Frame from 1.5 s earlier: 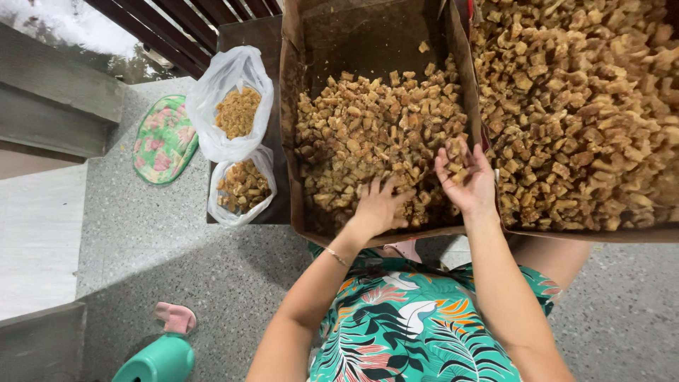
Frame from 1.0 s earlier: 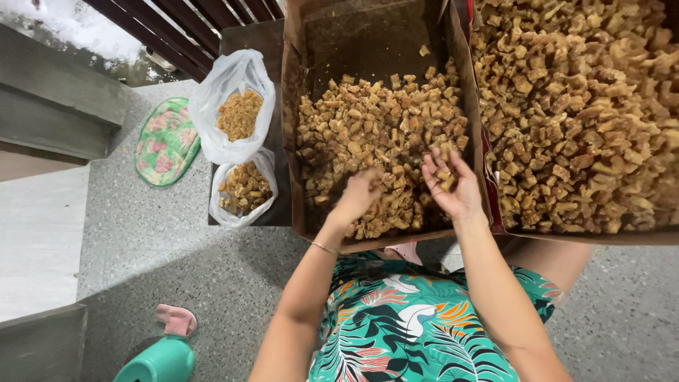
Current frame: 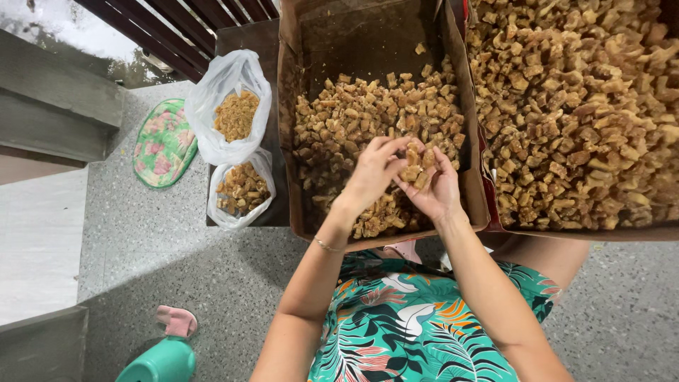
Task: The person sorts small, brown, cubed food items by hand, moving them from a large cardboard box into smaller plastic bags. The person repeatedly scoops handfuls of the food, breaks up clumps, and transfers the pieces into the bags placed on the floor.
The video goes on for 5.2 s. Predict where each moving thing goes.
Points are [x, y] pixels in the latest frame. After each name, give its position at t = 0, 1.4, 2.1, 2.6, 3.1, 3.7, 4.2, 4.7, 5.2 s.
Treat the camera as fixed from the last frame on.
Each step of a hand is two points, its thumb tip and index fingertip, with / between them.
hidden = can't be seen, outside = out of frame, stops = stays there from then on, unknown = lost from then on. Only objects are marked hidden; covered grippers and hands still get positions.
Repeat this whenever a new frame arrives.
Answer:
handful of brown food cubes: [419, 167] [428, 170] [421, 178] [411, 177] [415, 170] [410, 170] [412, 176] [419, 176] [410, 176]
left hand: [402, 163]/[409, 144] [379, 171]/[385, 157] [372, 159]/[385, 146] [399, 159]/[406, 151] [409, 173]/[397, 157] [396, 162]/[396, 154] [391, 161]/[402, 170] [387, 153]/[398, 144] [394, 176]/[406, 144]
right hand: [437, 149]/[416, 140] [447, 148]/[431, 142] [435, 153]/[421, 153] [424, 155]/[404, 153] [422, 155]/[418, 145] [423, 154]/[414, 145] [425, 153]/[412, 156] [431, 156]/[414, 150] [433, 156]/[407, 153]

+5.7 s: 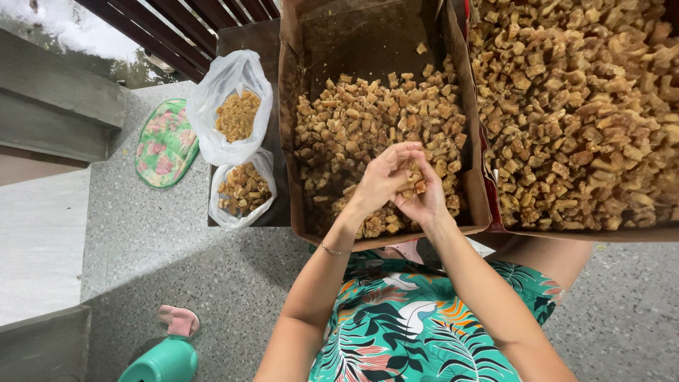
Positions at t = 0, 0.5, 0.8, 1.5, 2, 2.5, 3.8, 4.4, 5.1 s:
handful of brown food cubes: [411, 180] [408, 178] [407, 185] [418, 176] [442, 172] [574, 32] hidden hidden hidden
left hand: [407, 172]/[418, 143] [396, 155]/[401, 154] [400, 162]/[406, 156] [394, 161]/[401, 152] [383, 168]/[382, 151] [383, 208]/[367, 178] [411, 190]/[414, 157] [381, 159]/[383, 158] [391, 159]/[386, 142]
right hand: [423, 156]/[403, 154] [419, 156]/[408, 151] [411, 161]/[404, 155] [429, 158]/[415, 149] [461, 150]/[440, 144] outside/[666, 15] [438, 164]/[428, 156] [425, 169]/[414, 149] [407, 169]/[395, 163]

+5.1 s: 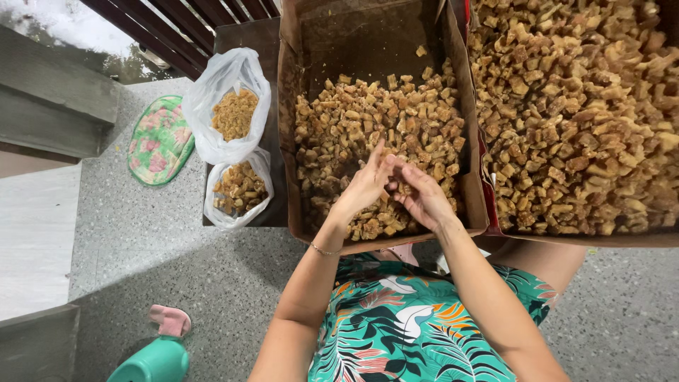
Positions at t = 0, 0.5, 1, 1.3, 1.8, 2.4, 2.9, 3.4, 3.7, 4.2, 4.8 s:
handful of brown food cubes: [404, 186] [446, 187] [398, 171] [401, 169] [397, 170] [406, 177] [408, 176] [406, 174] [405, 178] [434, 175] [437, 170]
left hand: [391, 160]/[385, 143] [371, 165]/[369, 150] [392, 179]/[394, 159] [396, 172]/[395, 155] [383, 159]/[393, 156] [376, 156]/[391, 162] [380, 154]/[392, 168] [370, 145]/[392, 144] [375, 145]/[402, 143] [381, 149]/[385, 143] [415, 181]/[417, 178]
right hand: [406, 170]/[394, 163] [448, 164]/[442, 157] [412, 171]/[405, 160] [409, 170]/[404, 158] [410, 173]/[399, 164] [429, 160]/[411, 161] [423, 159]/[409, 163] [434, 156]/[416, 156] [426, 155]/[398, 155] [456, 157]/[436, 151] [468, 152]/[439, 143]

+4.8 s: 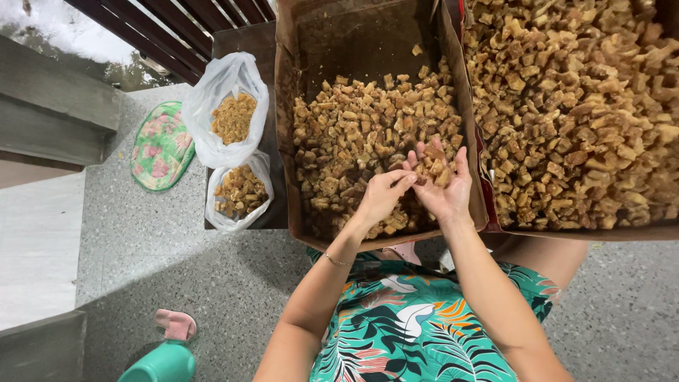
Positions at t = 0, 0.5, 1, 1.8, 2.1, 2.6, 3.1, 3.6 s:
handful of brown food cubes: [435, 167] [449, 177] [449, 180] [422, 181] [423, 176] [458, 167] [444, 173] [430, 175]
left hand: [413, 178]/[415, 175] [377, 150]/[381, 142] [406, 191]/[404, 171] [401, 184]/[423, 155] [395, 178]/[399, 135] [385, 172]/[390, 153] [377, 158]/[387, 167] [397, 165]/[401, 159]
right hand: [465, 148]/[436, 140] [468, 159]/[454, 156] [470, 160]/[456, 159] [447, 151]/[416, 145] [451, 151]/[418, 143] [493, 147]/[466, 138] [476, 151]/[449, 143] [448, 152]/[432, 148]

